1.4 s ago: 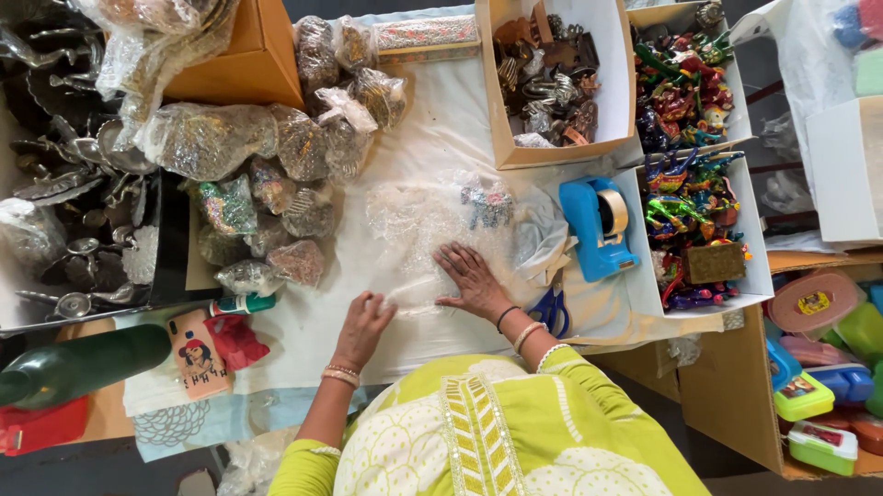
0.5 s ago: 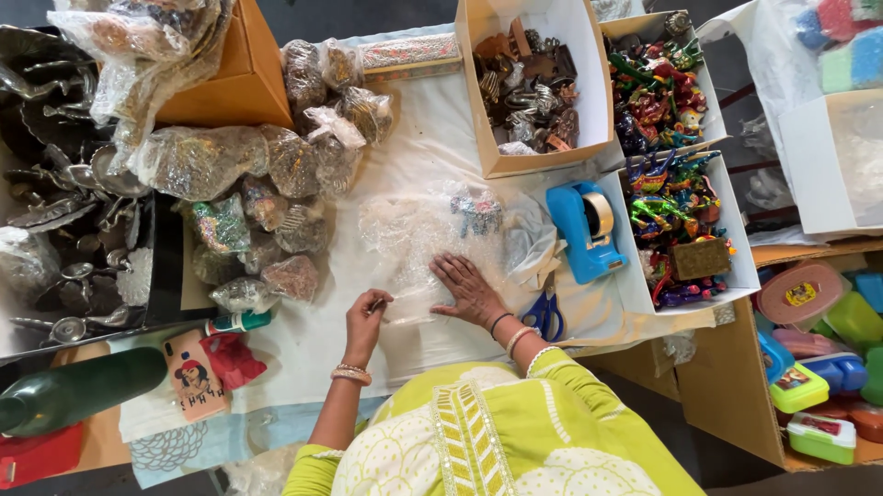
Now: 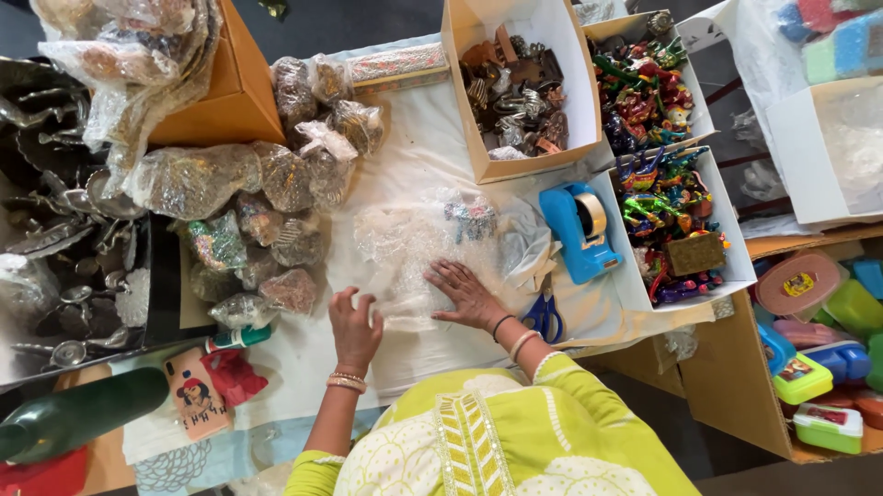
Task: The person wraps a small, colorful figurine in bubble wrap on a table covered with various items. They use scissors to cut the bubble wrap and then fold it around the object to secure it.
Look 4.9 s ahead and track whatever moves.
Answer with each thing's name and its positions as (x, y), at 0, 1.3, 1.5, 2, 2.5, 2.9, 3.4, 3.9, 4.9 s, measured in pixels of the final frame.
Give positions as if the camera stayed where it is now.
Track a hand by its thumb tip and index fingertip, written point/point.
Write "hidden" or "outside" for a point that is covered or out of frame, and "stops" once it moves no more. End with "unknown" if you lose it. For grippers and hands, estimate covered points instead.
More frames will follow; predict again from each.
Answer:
blue-handled scissors: (544, 306) (556, 310) (564, 344) (477, 363) (464, 354) (458, 351) (451, 343) (455, 347) (442, 334)
left hand: (379, 313)/(377, 298) (398, 319)/(397, 290) (399, 315)/(398, 296) (411, 319)/(405, 303) (417, 320)/(411, 297) (422, 326)/(411, 293) (423, 326)/(408, 288) stops
right hand: (431, 312)/(427, 267) (556, 332)/(565, 308) (560, 371)/(568, 338) (492, 383)/(480, 371) (475, 375)/(465, 371) (463, 372)/(464, 370) (455, 356)/(453, 360) (463, 364)/(455, 369) (444, 348)/(445, 351)

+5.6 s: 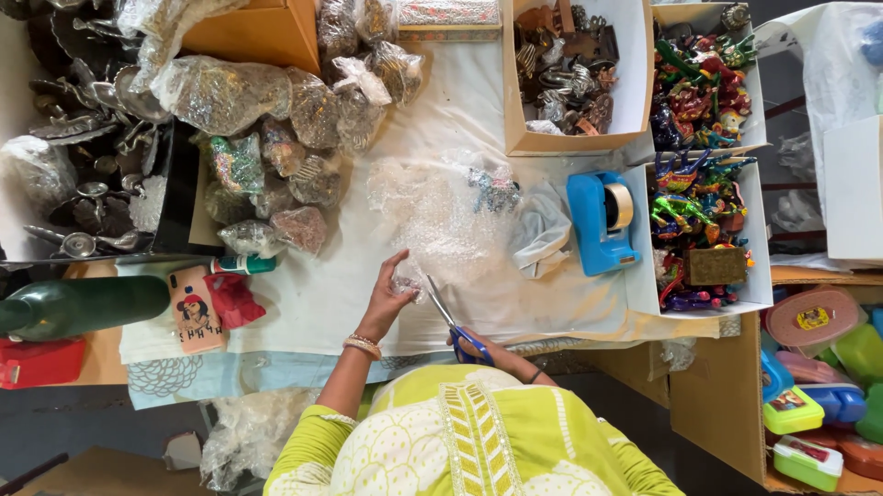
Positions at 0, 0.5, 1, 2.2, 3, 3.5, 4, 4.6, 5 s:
blue-handled scissors: (451, 324) (446, 315) (449, 317) (435, 305) (434, 308) (436, 303) (436, 306) (429, 302) (457, 291)
left hand: (416, 293)/(408, 251) (415, 295)/(406, 253) (411, 292)/(399, 249) (417, 303)/(398, 258) (415, 305)/(399, 260) (414, 308)/(398, 265) (403, 310)/(395, 267) (398, 314)/(393, 273) (361, 299)/(357, 275)
right hand: (457, 341)/(447, 344) (451, 331)/(446, 337) (451, 336)/(452, 342) (438, 319)/(437, 325) (440, 321)/(436, 332) (437, 317)/(439, 325) (443, 316)/(441, 326) (436, 311)/(430, 323) (458, 312)/(453, 311)

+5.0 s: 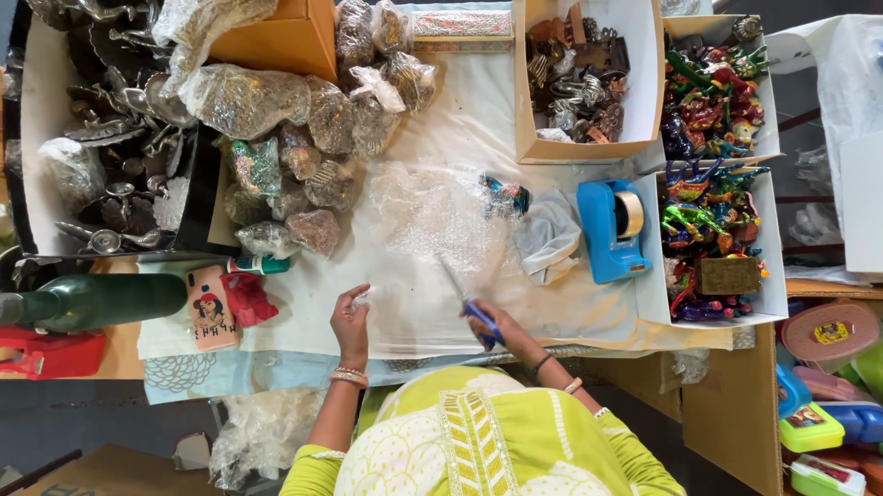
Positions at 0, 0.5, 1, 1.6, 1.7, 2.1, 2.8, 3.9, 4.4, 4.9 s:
blue-handled scissors: (465, 300) (482, 256) (523, 250) (517, 272) (519, 276) (480, 328) (442, 317) (439, 320) (444, 327) (437, 310)
clear bubble wrap sheet: (439, 227) (440, 222) (454, 252) (446, 251) (446, 251) (452, 247) stops
left hand: (370, 306)/(367, 282) (418, 290)/(413, 272) (414, 280)/(416, 265) (398, 280)/(388, 257) (390, 278)/(375, 255) (406, 295)/(397, 259) (408, 298)/(408, 274) (410, 297)/(414, 277) (412, 286)/(413, 280) (412, 284)/(411, 282)
right hand: (465, 321)/(460, 321) (482, 273)/(497, 256) (507, 274)/(531, 253) (511, 292)/(517, 279) (511, 298)/(518, 285) (488, 342)/(479, 342) (445, 326)/(440, 337) (439, 331)/(438, 342) (442, 338)/(441, 345) (436, 322)/(436, 330)

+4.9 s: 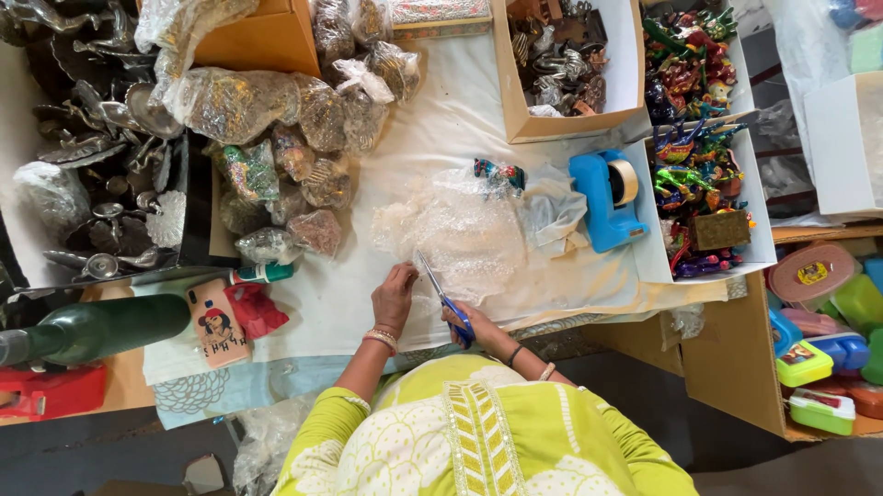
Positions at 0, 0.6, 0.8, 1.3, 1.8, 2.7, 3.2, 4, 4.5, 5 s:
blue-handled scissors: (443, 298) (448, 305) (445, 304) (443, 296) (439, 287) (437, 270) (435, 259) (445, 298) (441, 300) (434, 282)
left hand: (415, 275)/(414, 273) (419, 280)/(413, 264) (413, 275)/(413, 271) (417, 282)/(419, 276) (419, 289)/(426, 282) (425, 294)/(430, 287) (429, 299)/(435, 292) (411, 274)/(397, 250) (393, 264)/(389, 263) (395, 269)/(392, 268)
right hand: (445, 310)/(445, 318) (451, 314)/(449, 324) (449, 314)/(445, 326) (443, 307)/(445, 317) (440, 300)/(444, 307) (435, 283)/(442, 290) (433, 272)/(439, 279) (448, 310)/(448, 322) (444, 310)/(447, 320) (436, 294)/(435, 304)

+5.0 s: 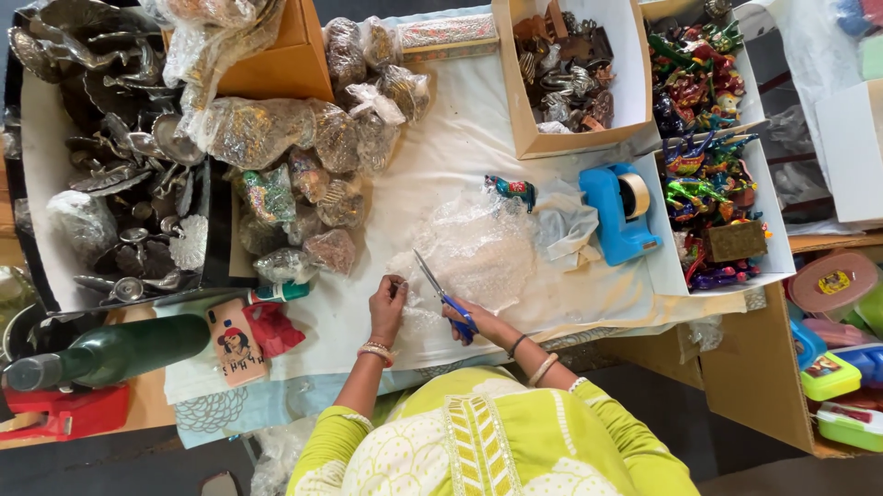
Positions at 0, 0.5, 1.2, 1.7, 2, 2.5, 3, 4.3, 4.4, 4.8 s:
blue-handled scissors: (444, 296) (437, 291) (443, 293) (445, 298) (450, 303) (441, 296) (432, 285) (570, 290) stops
clear bubble wrap sheet: (468, 256) (465, 254) (467, 253) (466, 253) (467, 254) (466, 254) (465, 252) (484, 249) (486, 248) (476, 257)
left hand: (405, 284)/(402, 282) (406, 286)/(404, 285) (405, 286)/(392, 258) (405, 285)/(393, 261) (405, 285)/(393, 262) (403, 286)/(393, 263) (405, 288)/(401, 278) (444, 290)/(443, 279) (449, 296)/(454, 284) (425, 298)/(424, 290)
right hand: (446, 308)/(445, 317) (437, 304)/(443, 311) (444, 307)/(450, 313) (446, 312)/(454, 317) (453, 316)/(453, 322) (444, 306)/(447, 313) (435, 297)/(441, 303) (548, 282)/(549, 262) (532, 259)/(538, 235) (546, 240)/(540, 228)

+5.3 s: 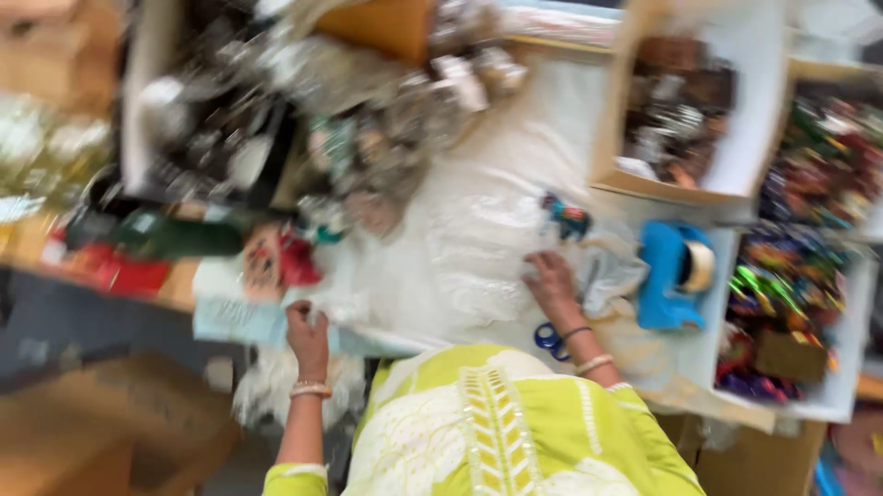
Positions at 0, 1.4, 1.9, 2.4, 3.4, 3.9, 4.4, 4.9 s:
clear bubble wrap sheet: (476, 248) (476, 248) (476, 248) (476, 248) (534, 268) (515, 261) stops
teal painted elephant figurine: (566, 215) (566, 215) (566, 215) (566, 215) (566, 215) (566, 215) (586, 227) (601, 242)
left hand: (323, 313)/(311, 304) (297, 409)/(301, 410) unknown
right hand: (526, 279)/(527, 261) (546, 283)/(547, 252) (545, 301)/(551, 273) (549, 314)/(555, 289) (578, 292)/(597, 267) (535, 258)/(550, 222) (585, 236)/(609, 217) (607, 246)/(625, 236)

